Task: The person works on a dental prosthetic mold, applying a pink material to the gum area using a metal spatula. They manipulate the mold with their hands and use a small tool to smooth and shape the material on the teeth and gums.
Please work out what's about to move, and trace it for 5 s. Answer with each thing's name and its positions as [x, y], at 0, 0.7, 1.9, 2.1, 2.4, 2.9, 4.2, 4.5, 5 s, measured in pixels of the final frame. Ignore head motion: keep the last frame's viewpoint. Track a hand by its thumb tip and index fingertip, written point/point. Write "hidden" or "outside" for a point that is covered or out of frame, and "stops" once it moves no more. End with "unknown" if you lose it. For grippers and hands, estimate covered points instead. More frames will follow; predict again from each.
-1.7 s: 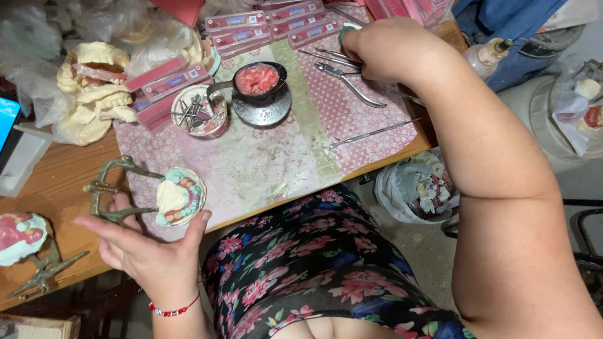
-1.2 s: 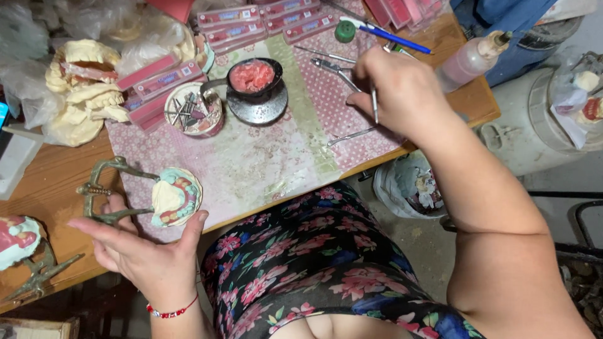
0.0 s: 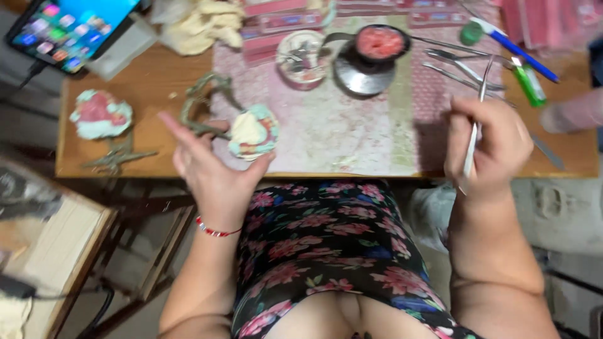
metal wax spatula: [475, 127] [432, 97] [419, 113] [418, 113] [420, 115] [416, 114] [404, 149] [408, 157] [429, 176]
cream and mint lower dental mold on U-shaped articulator frame: [253, 132] [249, 118] [229, 97] stops
mint upper dental mold with pink palate on T-shaped articulator arm: [100, 113] [100, 113] [100, 113] [100, 113] [100, 113] [106, 112] [333, 147] [330, 143] [322, 147]
left hand: [275, 150]/[164, 119] [259, 148]/[207, 108] [251, 119]/[179, 87] [242, 134]/[188, 111] [96, 122]/[69, 111] [126, 142]/[105, 100] [348, 187]/[317, 119] [339, 183]/[317, 126] [334, 189]/[304, 134]
right hand: [460, 113]/[456, 106] [417, 81]/[414, 91] [429, 107]/[421, 111] [428, 107]/[422, 109] [432, 112]/[423, 111] [426, 110]/[418, 110] [366, 165]/[397, 163] [375, 177]/[400, 170] [414, 180]/[420, 180]

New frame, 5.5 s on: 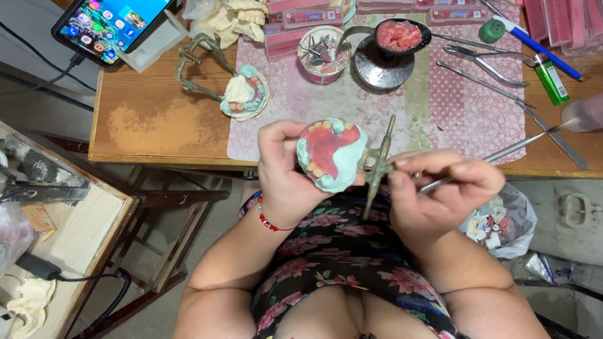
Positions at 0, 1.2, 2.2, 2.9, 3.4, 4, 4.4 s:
metal wax spatula: [481, 162] [461, 92] [438, 70] [442, 84] [466, 80] stops
mint upper dental mold with pink palate on T-shaped articulator arm: [332, 153] [282, 110] [311, 89] [307, 87] [320, 94] [326, 100] [329, 100]
left hand: [358, 186]/[301, 131] [319, 151]/[276, 84] [334, 115]/[299, 57] [331, 111]/[292, 53] [344, 128]/[316, 64] [348, 129]/[324, 69] [351, 131]/[328, 69]
right hand: [397, 171]/[456, 178] [460, 80]/[435, 79] [387, 98]/[434, 58] [386, 109]/[445, 67] [459, 70]/[447, 66] [465, 73]/[453, 68] [467, 71]/[450, 63]

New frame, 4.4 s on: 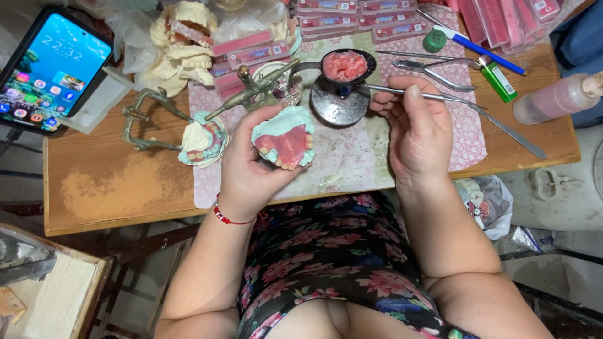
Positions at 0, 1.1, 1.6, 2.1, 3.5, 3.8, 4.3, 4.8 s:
metal wax spatula: [415, 93] [406, 96] [412, 97] [408, 99] [411, 100] [409, 100] [403, 117] [390, 134]
left hand: [311, 163]/[276, 109] [304, 167]/[281, 115] [312, 173]/[287, 118] [312, 175]/[283, 117] [305, 166]/[278, 114] [307, 167]/[278, 114] [305, 165]/[276, 110] [305, 164]/[274, 111]
right hand: [413, 88]/[396, 81] [417, 92]/[398, 86] [419, 93]/[399, 87] [419, 95]/[401, 89] [418, 95]/[400, 91] [416, 94]/[400, 93] [416, 100]/[396, 113] [389, 111]/[377, 138]

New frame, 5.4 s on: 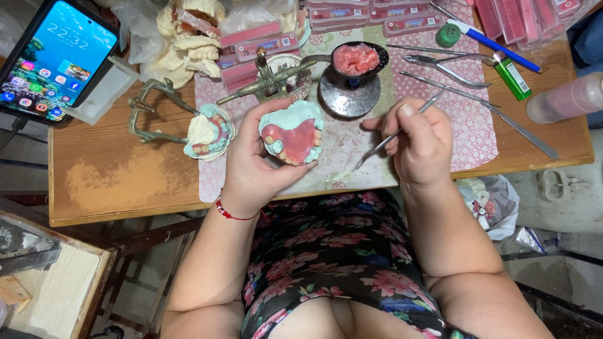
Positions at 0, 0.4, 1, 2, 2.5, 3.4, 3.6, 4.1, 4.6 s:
metal wax spatula: [399, 130] [415, 96] [413, 95] [413, 95] [413, 96] [416, 96] [417, 97] [416, 99] [415, 103]
right hand: [403, 105]/[389, 130] [424, 91]/[407, 86] [427, 90]/[404, 86] [428, 92]/[405, 86] [427, 93]/[406, 86] [432, 96]/[415, 88] [432, 96]/[414, 89] [429, 99]/[413, 91] [425, 109]/[412, 96]

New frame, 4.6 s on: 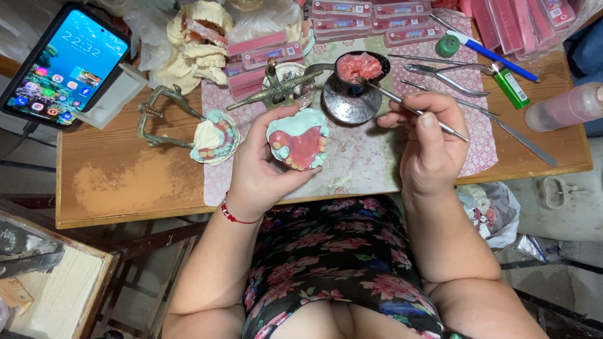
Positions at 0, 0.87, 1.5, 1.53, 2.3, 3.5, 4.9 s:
right hand: [424, 116]/[412, 104] [424, 98]/[405, 95] [422, 100]/[407, 96] [422, 100]/[407, 96] [426, 101]/[407, 97] [438, 108]/[419, 103] [432, 106]/[413, 98]

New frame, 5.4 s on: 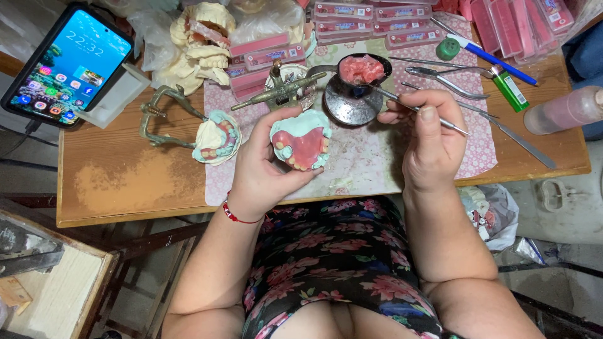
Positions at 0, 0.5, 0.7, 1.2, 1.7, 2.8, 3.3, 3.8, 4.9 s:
metal wax spatula: [415, 107] [411, 109] [410, 109] [416, 107] [414, 109] [393, 149] [438, 122] [427, 100] [401, 147]
right hand: [427, 108]/[410, 101] [422, 113]/[405, 102] [421, 111]/[406, 102] [426, 108]/[411, 101] [424, 107]/[409, 101] [392, 148]/[387, 139] [446, 117]/[439, 109] [437, 92]/[423, 93] [407, 143]/[391, 143]

